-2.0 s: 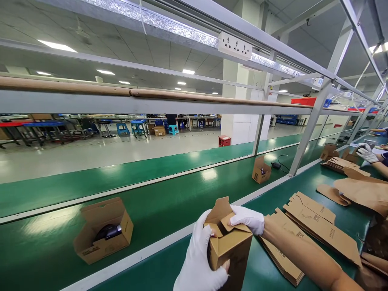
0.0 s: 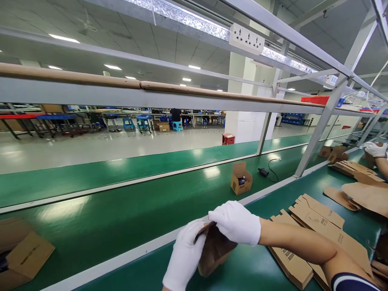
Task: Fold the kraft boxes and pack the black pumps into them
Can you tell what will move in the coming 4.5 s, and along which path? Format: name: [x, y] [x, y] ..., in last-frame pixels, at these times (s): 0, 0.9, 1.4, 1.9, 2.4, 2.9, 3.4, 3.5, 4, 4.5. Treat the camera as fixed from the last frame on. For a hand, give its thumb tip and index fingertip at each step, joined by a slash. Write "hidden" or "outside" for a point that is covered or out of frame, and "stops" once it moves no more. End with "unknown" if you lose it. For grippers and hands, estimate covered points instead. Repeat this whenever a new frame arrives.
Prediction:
kraft box: [213, 247] [190, 250] stops
black pump with cable: [263, 172] [238, 160] [247, 175] [240, 184] [238, 225] [243, 253] [213, 236] [201, 237] [233, 268] [195, 245]
left hand: [203, 231]/[210, 223] [176, 227]/[173, 217] unknown
right hand: [219, 219]/[213, 220] [235, 162]/[236, 158] [248, 180]/[251, 179] [243, 190]/[244, 188] [267, 244]/[257, 241] [235, 209]/[231, 212] [240, 216]/[237, 222] [246, 231]/[242, 238] [250, 247]/[246, 250] [253, 236]/[246, 238]

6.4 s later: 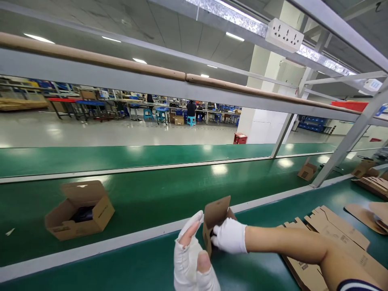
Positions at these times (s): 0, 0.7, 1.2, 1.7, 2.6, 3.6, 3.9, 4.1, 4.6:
kraft box: hidden hidden [331, 258] [270, 243] [247, 265] [272, 260] [276, 269] [274, 271] [278, 278]
left hand: [202, 241]/[196, 224] [199, 228]/[193, 216] [231, 229]/[225, 218] [234, 215]/[219, 205] [218, 218]/[214, 218] [251, 262]/[245, 241] [250, 264]/[243, 240] [252, 267]/[246, 245] [255, 276]/[248, 244]

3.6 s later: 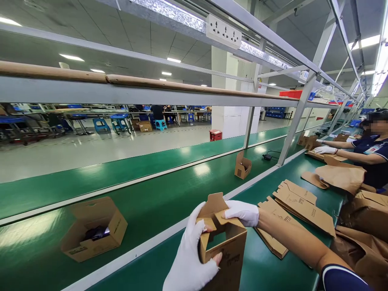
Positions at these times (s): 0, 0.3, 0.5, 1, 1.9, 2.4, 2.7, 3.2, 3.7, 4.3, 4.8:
kraft box: [223, 242] [223, 249] [224, 252] [226, 256] [197, 224] [207, 233] [204, 238] [208, 237] [206, 237] [185, 236] [185, 236]
black pump with cable: [267, 157] [267, 157] [267, 157] [267, 157] [267, 157] [267, 157] [267, 157] [267, 157] [267, 157] [218, 175] [215, 176]
left hand: [218, 249]/[212, 232] [217, 251]/[209, 233] [219, 254]/[211, 236] [220, 260]/[213, 235] [170, 217]/[170, 206] [197, 221]/[201, 214] [196, 225]/[200, 221] [196, 226]/[198, 222] [195, 226]/[199, 223] [167, 220]/[164, 213] [219, 214]/[223, 212]
right hand: [222, 216]/[212, 214] [231, 218]/[212, 212] [225, 237]/[212, 223] [221, 244]/[216, 224] [222, 221]/[214, 225] [209, 208]/[209, 208] [205, 212]/[197, 209] [216, 248]/[214, 247] [216, 249]/[207, 251] [222, 179]/[221, 178] [219, 178]/[220, 179]

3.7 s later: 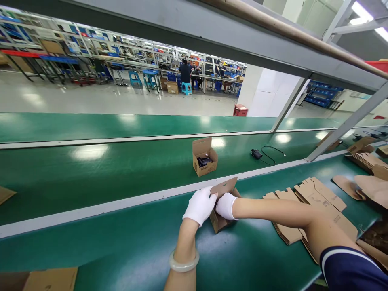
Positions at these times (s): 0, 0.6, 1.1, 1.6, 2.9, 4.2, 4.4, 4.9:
kraft box: [224, 206] [209, 201] stops
black pump with cable: [256, 154] [248, 154] [242, 154] [247, 183] [231, 184] [243, 188] [238, 185] [219, 186]
left hand: [215, 194]/[218, 192] [195, 182]/[192, 175] [250, 194]/[251, 193] unknown
right hand: [228, 217]/[219, 215] [247, 159]/[246, 157] [241, 156]/[241, 158] [256, 187]/[251, 177] [278, 236]/[268, 233] [258, 185]/[244, 177] [248, 180]/[240, 174] unknown

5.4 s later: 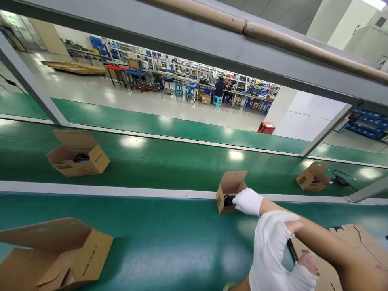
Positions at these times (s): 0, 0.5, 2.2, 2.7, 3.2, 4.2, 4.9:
kraft box: [230, 193] [151, 184] stops
black pump with cable: [229, 200] [231, 174] [198, 173] [184, 171] [170, 187] stops
kraft box: hidden hidden hidden hidden [263, 232] [254, 224] [264, 238]
left hand: [310, 255]/[302, 226] [325, 271]/[319, 241] [201, 172]/[198, 170] [190, 171]/[185, 170] [242, 189]/[234, 184] [253, 245]/[243, 186] [255, 243]/[253, 221]
right hand: [237, 206]/[238, 205] [249, 198]/[250, 201] unknown

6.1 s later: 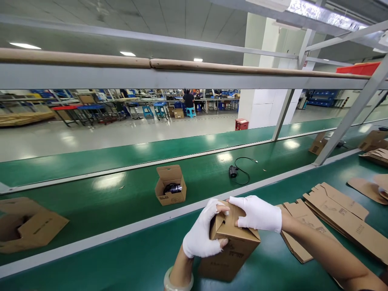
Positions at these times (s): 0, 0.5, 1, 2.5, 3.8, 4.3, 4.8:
kraft box: [230, 242] [228, 234] [225, 215] [208, 207] stops
black pump with cable: [233, 171] [233, 171] [233, 171] [151, 204] [191, 213] [193, 210] [207, 201]
left hand: [229, 243]/[229, 214] [221, 219]/[218, 201] [200, 189]/[203, 191] [165, 216]/[169, 189] unknown
right hand: [238, 222]/[232, 211] [240, 212]/[234, 196] [244, 213]/[241, 217] [210, 205]/[204, 204] [200, 183]/[197, 184] [207, 200]/[202, 203] [224, 205]/[210, 191]

